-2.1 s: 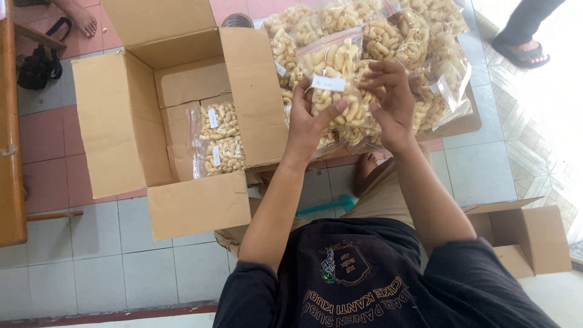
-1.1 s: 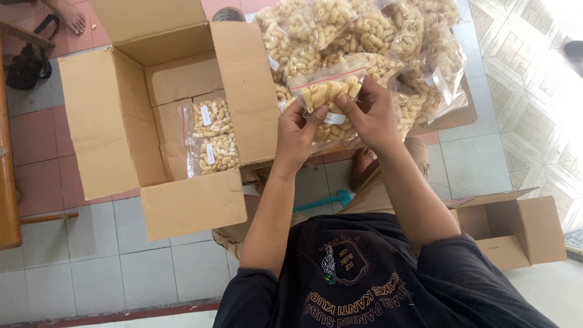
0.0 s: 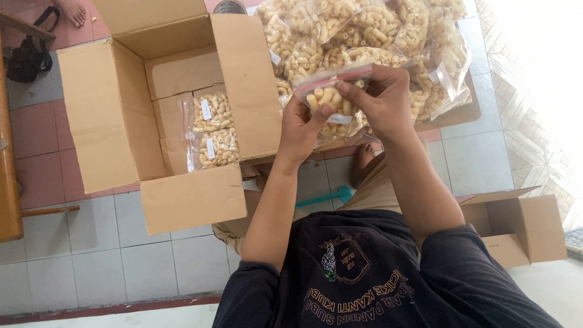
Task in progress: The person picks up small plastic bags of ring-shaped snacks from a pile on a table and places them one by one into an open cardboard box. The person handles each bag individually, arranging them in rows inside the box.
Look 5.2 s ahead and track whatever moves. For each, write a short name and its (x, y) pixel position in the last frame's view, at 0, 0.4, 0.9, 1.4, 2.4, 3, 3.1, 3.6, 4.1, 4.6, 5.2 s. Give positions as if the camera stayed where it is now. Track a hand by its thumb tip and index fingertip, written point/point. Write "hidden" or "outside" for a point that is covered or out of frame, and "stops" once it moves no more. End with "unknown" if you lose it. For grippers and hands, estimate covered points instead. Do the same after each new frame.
clear zip bag of snacks with white label: (335, 105) (331, 109) (330, 109) (333, 99) (329, 78) (327, 76) (327, 74) (329, 76) (325, 73) (328, 79) (327, 84)
left hand: (329, 105)/(329, 84) (315, 93)/(328, 88) (311, 84)/(329, 84) (311, 82)/(324, 85) (338, 102)/(324, 76) (339, 102)/(326, 79) (340, 103)/(325, 79) (339, 105)/(319, 72) (335, 101)/(322, 73) (327, 98)/(319, 74) (332, 94)/(324, 74)
right hand: (338, 85)/(339, 79) (350, 69)/(347, 71) (346, 74)/(348, 77) (348, 74)/(350, 87) (341, 101)/(340, 80) (333, 110)/(339, 81) (336, 105)/(342, 84) (334, 109)/(338, 82) (335, 108)/(336, 90) (336, 95)/(338, 86) (335, 103)/(339, 75)

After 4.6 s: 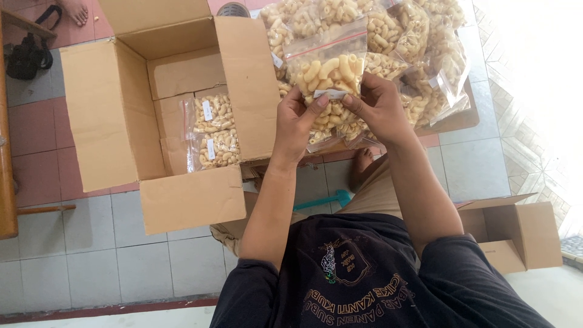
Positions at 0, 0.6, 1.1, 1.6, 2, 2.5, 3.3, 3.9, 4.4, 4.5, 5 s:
clear zip bag of snacks with white label: (330, 82) (329, 88) (332, 93) (338, 97) (337, 102) (336, 104) (339, 87) (334, 85) (325, 86) (324, 86) (306, 80)
left hand: (329, 100)/(322, 77) (334, 97)/(326, 77) (333, 95)/(328, 82) (324, 92)/(326, 74) (318, 86)/(329, 83) (316, 87)/(323, 89) (339, 105)/(330, 85) (331, 96)/(321, 73) (321, 89)/(311, 71) (319, 88)/(311, 71) (279, 70)/(278, 70)
right hand: (338, 98)/(340, 89) (337, 106)/(342, 79) (341, 90)/(343, 79) (359, 71)/(350, 68) (358, 69)/(351, 81) (354, 67)/(351, 74) (368, 67)/(360, 52) (339, 111)/(352, 100) (336, 120)/(343, 90) (337, 120)/(341, 90) (342, 96)/(343, 79)

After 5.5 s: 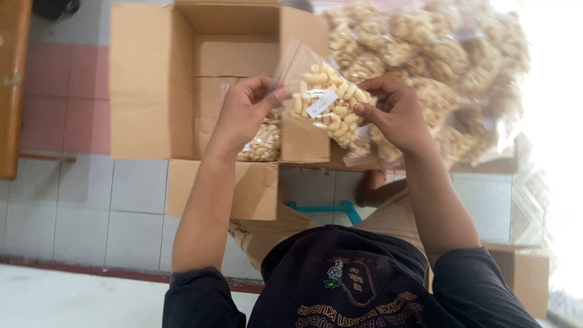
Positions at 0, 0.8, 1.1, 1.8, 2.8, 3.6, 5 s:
clear zip bag of snacks with white label: (323, 97) (248, 63) (246, 68) (250, 78) (256, 77) stops
clear zip bag of snacks with white label: (340, 44) (340, 44) (340, 44) (340, 44) (340, 44) (346, 52) (391, 66)
left hand: (286, 91)/(287, 90) (232, 74)/(215, 50) (239, 77)/(237, 71) (247, 86)/(247, 71) (349, 126)/(344, 85) (348, 140)/(337, 106) (392, 103)/(380, 73)
right hand: (354, 106)/(358, 92) (260, 53)/(255, 42) (265, 75)/(250, 63) (269, 76)/(250, 76) (459, 100)/(464, 93) (356, 54)/(352, 46) (425, 93)/(445, 86)

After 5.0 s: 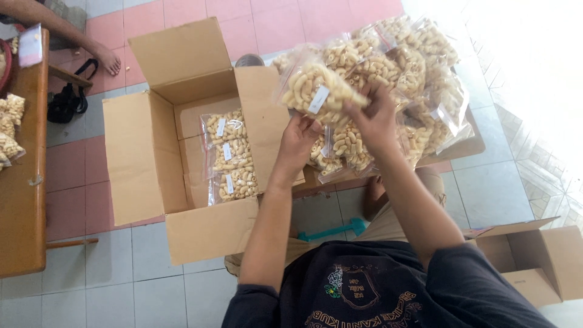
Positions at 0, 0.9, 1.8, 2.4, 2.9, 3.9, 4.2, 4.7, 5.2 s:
clear zip bag of snacks with white label: (319, 91) (338, 118) (349, 138) (352, 148) (348, 150) (338, 137) (342, 132) (337, 127) (337, 128)
left hand: (322, 120)/(313, 99) (356, 159)/(327, 115) (347, 147)/(340, 124) (340, 139)/(342, 128) (333, 136)/(331, 128) (332, 134)/(333, 132) (345, 146)/(337, 126) (344, 143)/(332, 123) (347, 149)/(334, 125)
right hand: (346, 105)/(363, 95) (350, 141)/(353, 121) (357, 115)/(354, 121) (343, 126)/(348, 121) (347, 128)/(347, 122) (351, 118)/(356, 126) (358, 109)/(360, 113) (343, 142)/(351, 129) (342, 154)/(344, 127)

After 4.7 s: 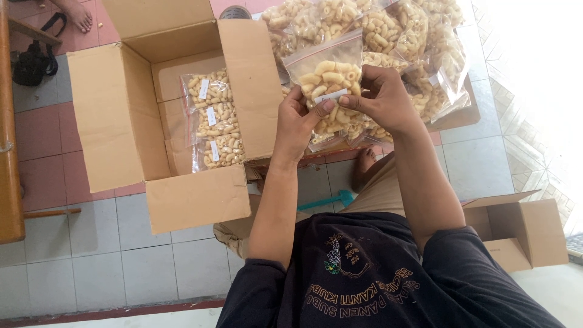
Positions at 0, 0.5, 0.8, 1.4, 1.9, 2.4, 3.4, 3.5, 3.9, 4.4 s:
clear zip bag of snacks with white label: (330, 87) (329, 87) (333, 82) (335, 85) (331, 83) (329, 95) (338, 102) (335, 101) (321, 86) (300, 86)
left hand: (337, 103)/(324, 81) (339, 109)/(326, 84) (345, 118)/(329, 83) (338, 112)/(321, 81) (336, 111)/(321, 82) (334, 108)/(320, 83) (321, 93)/(326, 85) (317, 92)/(321, 84) (320, 88)/(306, 64) (289, 72)/(280, 59)
right hand: (335, 102)/(345, 88) (334, 115)/(337, 85) (334, 106)/(336, 90) (339, 112)/(343, 85) (335, 108)/(337, 84) (331, 101)/(332, 83) (346, 66)/(345, 77) (347, 70)/(345, 63) (324, 107)/(328, 78) (317, 108)/(318, 75)

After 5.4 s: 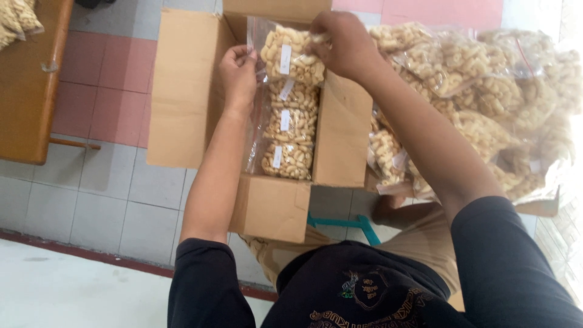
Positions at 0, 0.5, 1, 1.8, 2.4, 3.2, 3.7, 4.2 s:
clear zip bag of snacks with white label: (289, 56) (286, 60) (294, 62) (302, 62) stops
clear zip bag of snacks with white label: (562, 150) (562, 150) (562, 150) (562, 150) (558, 153) (517, 169) (475, 150) (443, 154)
left hand: (254, 53)/(253, 49) (264, 64)/(260, 55) (289, 69)/(287, 62) (304, 58)/(301, 59) (485, 183)/(479, 153) (519, 212)/(497, 151) (471, 193)/(451, 165) (453, 188)/(448, 146)
right hand: (305, 48)/(314, 36) (307, 60)/(295, 49) (299, 90)/(296, 81) (326, 124)/(327, 101) (537, 179)/outside outside/(575, 173) (470, 192)/(490, 153) (481, 180)/(483, 157)

